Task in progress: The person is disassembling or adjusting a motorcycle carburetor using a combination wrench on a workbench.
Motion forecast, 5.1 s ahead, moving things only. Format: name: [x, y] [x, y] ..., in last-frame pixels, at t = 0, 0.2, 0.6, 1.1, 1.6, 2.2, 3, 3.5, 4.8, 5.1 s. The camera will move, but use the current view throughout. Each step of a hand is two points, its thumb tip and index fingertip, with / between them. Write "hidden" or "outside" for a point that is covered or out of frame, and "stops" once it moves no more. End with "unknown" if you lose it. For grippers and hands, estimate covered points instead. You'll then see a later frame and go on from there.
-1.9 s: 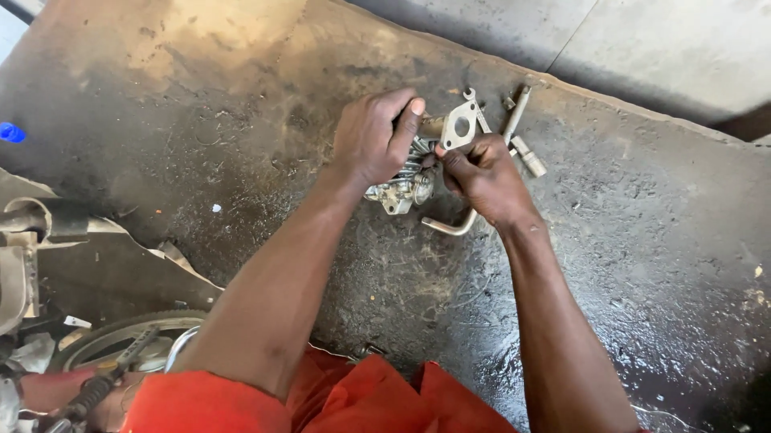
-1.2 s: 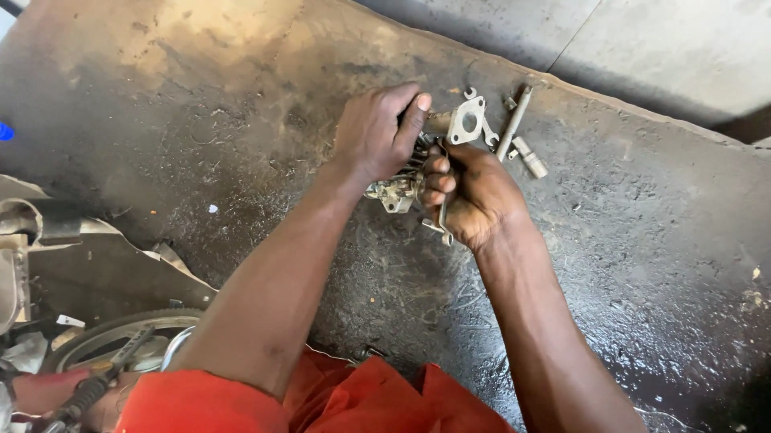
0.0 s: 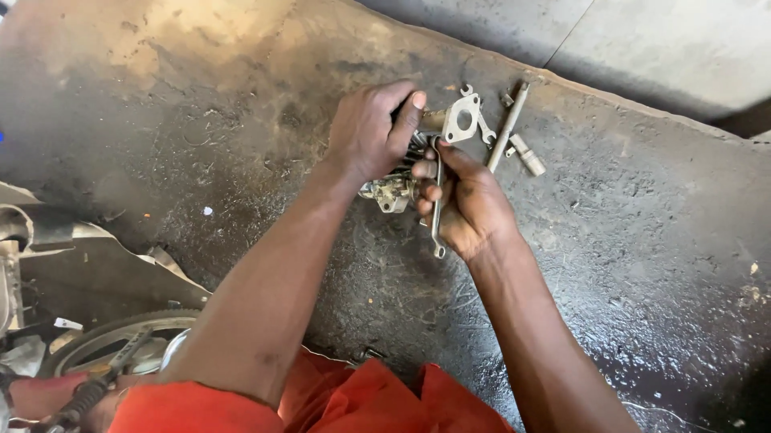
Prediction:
silver ring wrench: [437, 198] [426, 189] [441, 191] [452, 189] [424, 189] [426, 194] [429, 200] hidden [442, 187] [421, 195]
finned metal engine part with flanged pipe: [407, 159] [406, 162] [407, 157] [406, 155] [403, 158] [410, 159] [410, 165] [404, 161] [391, 156] [389, 158]
left hand: [420, 100]/[410, 119] [420, 104]/[411, 120] [420, 94]/[410, 119] [416, 88]/[407, 115] [417, 95]/[406, 122] [424, 95]/[413, 119] [424, 100]/[413, 122] [411, 100]/[407, 124] [381, 87]/[383, 120] [385, 88]/[385, 118]
right hand: [442, 146]/[428, 154] [440, 151]/[428, 148] [435, 137]/[424, 158] [448, 139]/[434, 163] [437, 144]/[425, 135] [437, 141]/[435, 173] [445, 147]/[432, 151] [434, 151]/[433, 172] [439, 148]/[427, 164] [423, 141]/[407, 153]

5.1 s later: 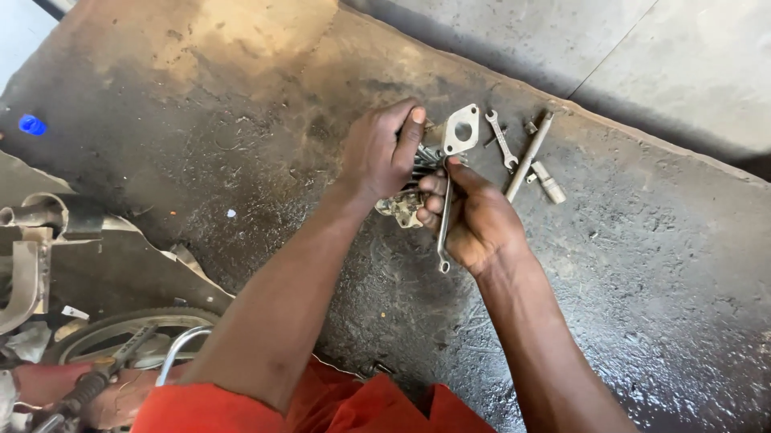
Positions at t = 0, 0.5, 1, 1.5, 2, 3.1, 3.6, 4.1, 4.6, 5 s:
silver ring wrench: [446, 214] [446, 205] [476, 192] [454, 209] [448, 207] [457, 207] [475, 206] [486, 186] [450, 205] [456, 210]
finned metal engine part with flanged pipe: [418, 176] [420, 177] [426, 177] [424, 174] [424, 176] [427, 175] [429, 175] [435, 176] [427, 180] [426, 180]
left hand: [421, 109]/[417, 137] [431, 113]/[422, 136] [429, 117]/[422, 144] [431, 112]/[448, 110] [451, 134]/[444, 126] [455, 124]/[448, 123] [448, 125]/[445, 123] [458, 124]/[453, 122] [454, 128]/[447, 127] [455, 126]/[449, 128]
right hand: [451, 162]/[435, 172] [452, 153]/[440, 162] [451, 166]/[453, 181] [454, 156]/[441, 169] [457, 155]/[443, 164] [462, 154]/[447, 167] [453, 151]/[448, 174] [484, 159]/[464, 176] [460, 159]/[443, 161] [460, 150]/[447, 173]

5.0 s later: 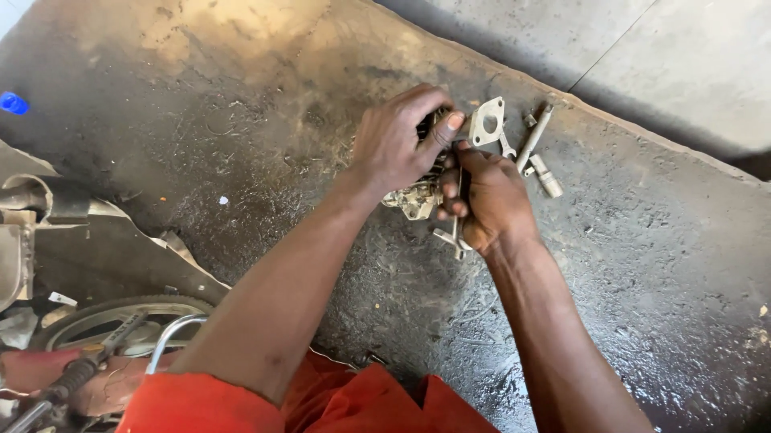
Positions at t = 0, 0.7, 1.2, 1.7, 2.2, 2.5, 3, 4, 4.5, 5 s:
silver ring wrench: [458, 202] [466, 209] [472, 214] [456, 203] [470, 207] [479, 210] [461, 209] [461, 208] [457, 208] [453, 208]
left hand: [460, 116]/[453, 117] [465, 128]/[458, 137] [459, 112]/[450, 132] [454, 104]/[450, 118] [465, 116]/[450, 134] [464, 116]/[453, 137] [456, 112]/[443, 132] [458, 112]/[442, 134] [438, 110]/[433, 133] [427, 102]/[420, 127]
right hand: [464, 140]/[450, 164] [472, 174]/[457, 182] [479, 164]/[456, 179] [468, 151]/[450, 156] [475, 164]/[465, 156] [481, 163]/[465, 179] [474, 154]/[459, 168] [468, 160]/[452, 169] [451, 157]/[462, 192] [451, 152]/[438, 171]

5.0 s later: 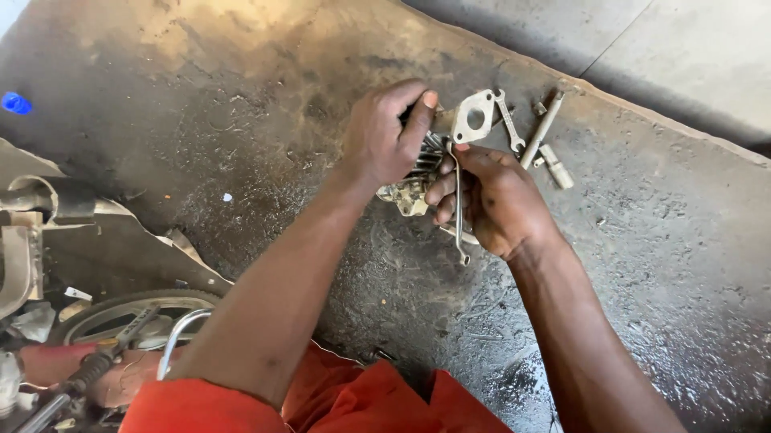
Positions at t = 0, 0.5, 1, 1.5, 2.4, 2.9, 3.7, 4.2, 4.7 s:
silver ring wrench: [459, 203] [474, 200] [472, 203] [469, 205] [469, 206] [469, 206] [461, 209] [455, 211] hidden
finned metal engine part with flanged pipe: [424, 160] [431, 165] [436, 168] [437, 169] [440, 170] [438, 164] [437, 165] [438, 168] [432, 164]
left hand: [431, 93]/[424, 120] [442, 96]/[432, 123] [448, 103]/[438, 128] [454, 105]/[442, 127] [462, 109]/[447, 131] [453, 100]/[444, 125] [458, 96]/[447, 122] [458, 107]/[445, 127] [450, 99]/[441, 119]
right hand: [457, 145]/[443, 165] [465, 146]/[455, 167] [463, 160]/[476, 191] [473, 152]/[460, 162] [464, 166]/[477, 189] [472, 147]/[459, 165] [468, 148]/[475, 184] [472, 153]/[454, 169] [457, 146]/[469, 179]

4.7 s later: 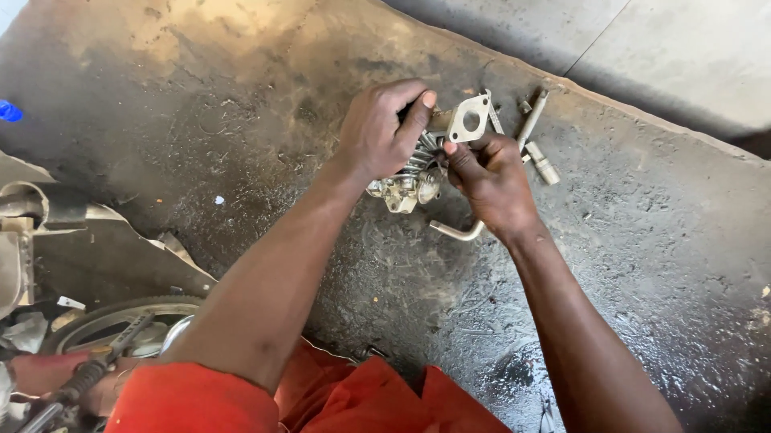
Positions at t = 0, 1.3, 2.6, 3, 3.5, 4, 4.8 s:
silver ring wrench: hidden hidden [480, 188] [455, 198] [452, 211] stops
right hand: [441, 144]/[454, 175] [438, 143]/[447, 155] [447, 155]/[447, 171] [456, 149]/[441, 164] [441, 141]/[433, 152] [445, 160]/[438, 180] [444, 139]/[439, 157]

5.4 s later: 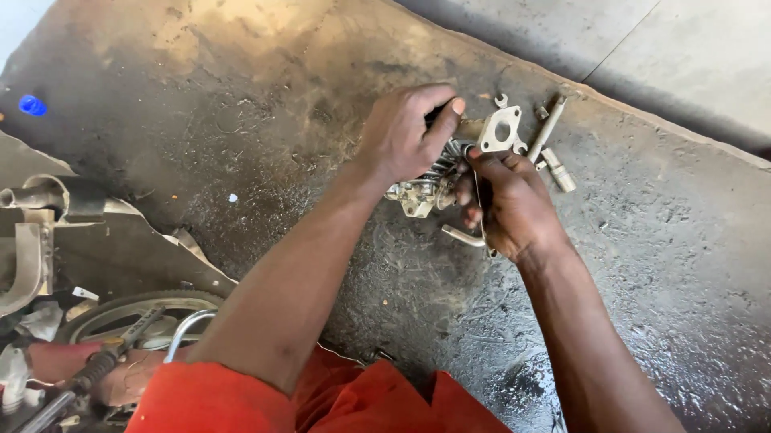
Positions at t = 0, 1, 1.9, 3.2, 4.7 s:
silver ring wrench: [481, 202] [466, 204] [443, 201] [455, 213] [468, 213]

